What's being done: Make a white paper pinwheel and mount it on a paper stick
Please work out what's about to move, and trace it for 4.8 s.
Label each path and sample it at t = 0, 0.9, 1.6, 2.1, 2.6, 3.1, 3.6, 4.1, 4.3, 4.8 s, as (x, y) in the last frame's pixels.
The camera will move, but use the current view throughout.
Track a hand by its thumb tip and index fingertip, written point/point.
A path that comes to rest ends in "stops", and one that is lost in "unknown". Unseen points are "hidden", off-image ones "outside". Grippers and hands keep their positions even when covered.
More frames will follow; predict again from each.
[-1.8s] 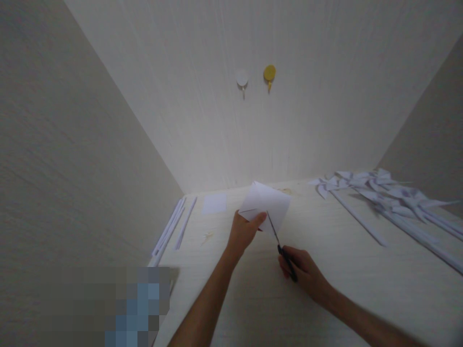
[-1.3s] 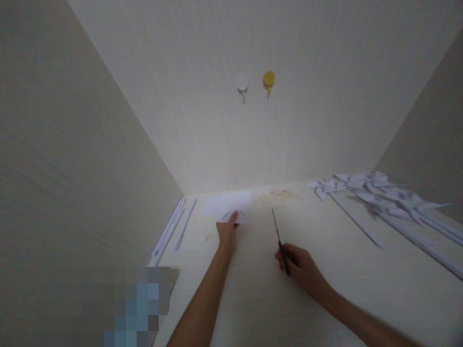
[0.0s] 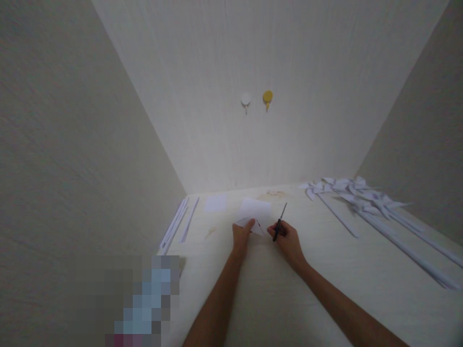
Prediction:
white paper square with diagonal slits: (252, 216) (248, 214) (251, 214) (254, 214) (255, 214) (257, 216) (247, 213) (227, 209) stops
black-handled scissors: (280, 222) (282, 221) (283, 221) (283, 220) (283, 221) (284, 220) (284, 218) (265, 234) stops
left hand: (255, 219)/(254, 220) (255, 218)/(248, 213) (258, 219)/(251, 215) (260, 220)/(254, 215) (261, 220)/(256, 215) (266, 224)/(265, 222) (257, 218)/(258, 221) (239, 210)/(240, 212) stops
right hand: (268, 228)/(272, 230) (265, 230)/(271, 228) (265, 230)/(271, 228) (266, 228)/(272, 229) (266, 228)/(273, 229) (267, 228)/(273, 228) (271, 223)/(273, 229) (260, 241)/(272, 249) stops

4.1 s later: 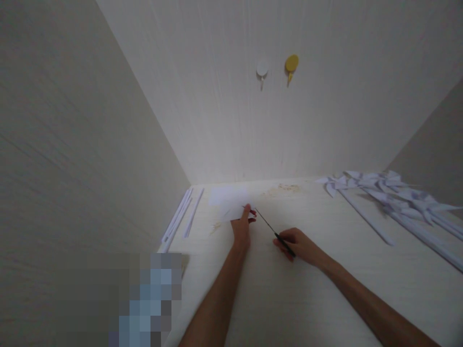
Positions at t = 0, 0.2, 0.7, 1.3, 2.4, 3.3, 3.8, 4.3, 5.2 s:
white paper square with diagonal slits: (234, 203) (233, 203) (232, 202) (233, 202) (234, 202) (234, 202) (265, 208) stops
black-handled scissors: (278, 235) (277, 236) (277, 236) (276, 235) (276, 234) (276, 233) (296, 212) (295, 214) (291, 218)
left hand: (248, 205)/(249, 208) (249, 205)/(249, 206) (249, 205)/(249, 206) (249, 204)/(250, 207) (250, 205)/(251, 207) (249, 205)/(249, 207) (279, 220)/(278, 227) (279, 220)/(278, 228) (276, 220)/(276, 223)
right hand: (273, 242)/(286, 252) (273, 243)/(286, 253) (273, 242)/(286, 253) (272, 241)/(285, 251) (271, 241)/(285, 252) (273, 240)/(285, 248) (283, 221)/(285, 222) (280, 224)/(285, 224) (276, 231)/(284, 226)

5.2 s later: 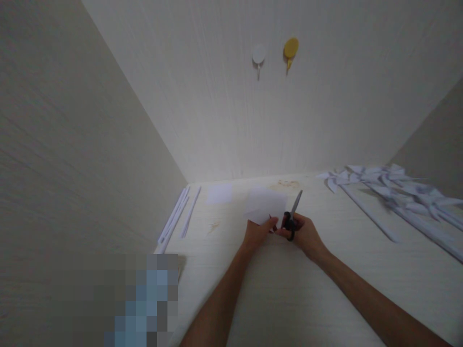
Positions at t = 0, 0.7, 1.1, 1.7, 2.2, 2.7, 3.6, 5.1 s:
black-handled scissors: (292, 216) (300, 209) (312, 207) (300, 214) (305, 214) (305, 212) (294, 215) (297, 216)
left hand: (276, 219)/(275, 222) (257, 207)/(259, 204) (263, 210)/(259, 203) (268, 210)/(263, 202) (274, 214)/(266, 203) (268, 210)/(257, 202) (274, 213)/(266, 205) (276, 216)/(274, 215)
right hand: (276, 230)/(284, 225) (283, 220)/(286, 215) (292, 213)/(295, 210) (280, 221)/(283, 218) (284, 219)/(289, 218) (285, 218)/(285, 214) (278, 224)/(283, 227) (279, 223)/(281, 224)

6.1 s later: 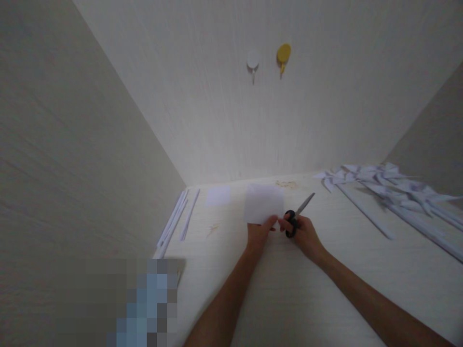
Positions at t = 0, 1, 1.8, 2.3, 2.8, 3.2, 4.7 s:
white paper square with diagonal slits: (264, 204) (238, 202) stops
black-handled scissors: (296, 215) (281, 229) (280, 238) stops
left hand: (276, 216)/(273, 214) (251, 207)/(255, 209) stops
right hand: (279, 220)/(283, 227) (277, 236)/(287, 247) (276, 246)/(290, 255) stops

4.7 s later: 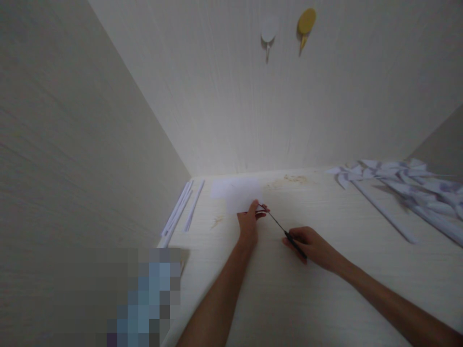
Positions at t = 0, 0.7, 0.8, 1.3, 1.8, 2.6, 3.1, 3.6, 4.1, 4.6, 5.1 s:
white paper square with diagonal slits: (245, 196) (244, 195) (244, 195) (246, 195) (277, 201) (279, 200) (277, 202) (283, 205) (275, 203) (278, 207) (269, 204)
black-handled scissors: (287, 233) (287, 234) (287, 234) (287, 229) (310, 211) (309, 212) (308, 213) (332, 205) (319, 208) (316, 211) (308, 215)
left hand: (258, 200)/(260, 202) (257, 201)/(259, 202) (257, 201)/(259, 202) (261, 201)/(262, 202) (286, 218)/(280, 225) (287, 217)/(282, 220) (276, 207)/(274, 205) (279, 214)/(277, 208) (276, 211)/(271, 202) (284, 213)/(278, 205) (276, 207)/(270, 201)
right hand: (282, 241)/(295, 252) (282, 240)/(294, 251) (282, 240)/(294, 251) (283, 237)/(295, 246) (293, 223)/(297, 221) (291, 226)/(298, 224) (291, 225)/(298, 223) (309, 211)/(314, 209) (298, 216)/(302, 215) (294, 218)/(300, 220) (287, 229)/(295, 225)

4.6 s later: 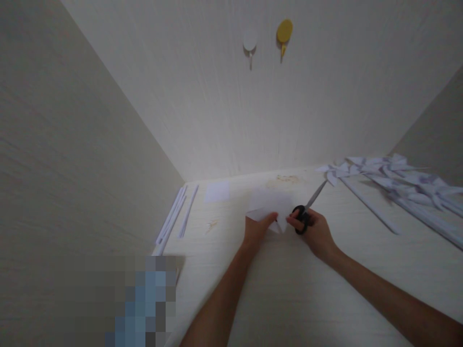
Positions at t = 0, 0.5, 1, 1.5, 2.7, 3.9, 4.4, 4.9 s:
white paper square with diagonal slits: (271, 208) (261, 206) (265, 205) (265, 205) (270, 206) (241, 201) stops
black-handled scissors: (306, 209) (299, 214) (300, 214) (300, 214) (302, 212) (284, 230) (281, 234) (282, 234)
left hand: (276, 213)/(270, 205) (268, 208)/(262, 202) (272, 210)/(267, 203) (272, 211)/(267, 203) (277, 214)/(273, 208) (255, 203)/(256, 203) stops
right hand: (286, 218)/(292, 219) (280, 229)/(287, 225) (281, 229)/(288, 225) (281, 228)/(288, 224) (281, 225)/(291, 224) (281, 241)/(293, 251) stops

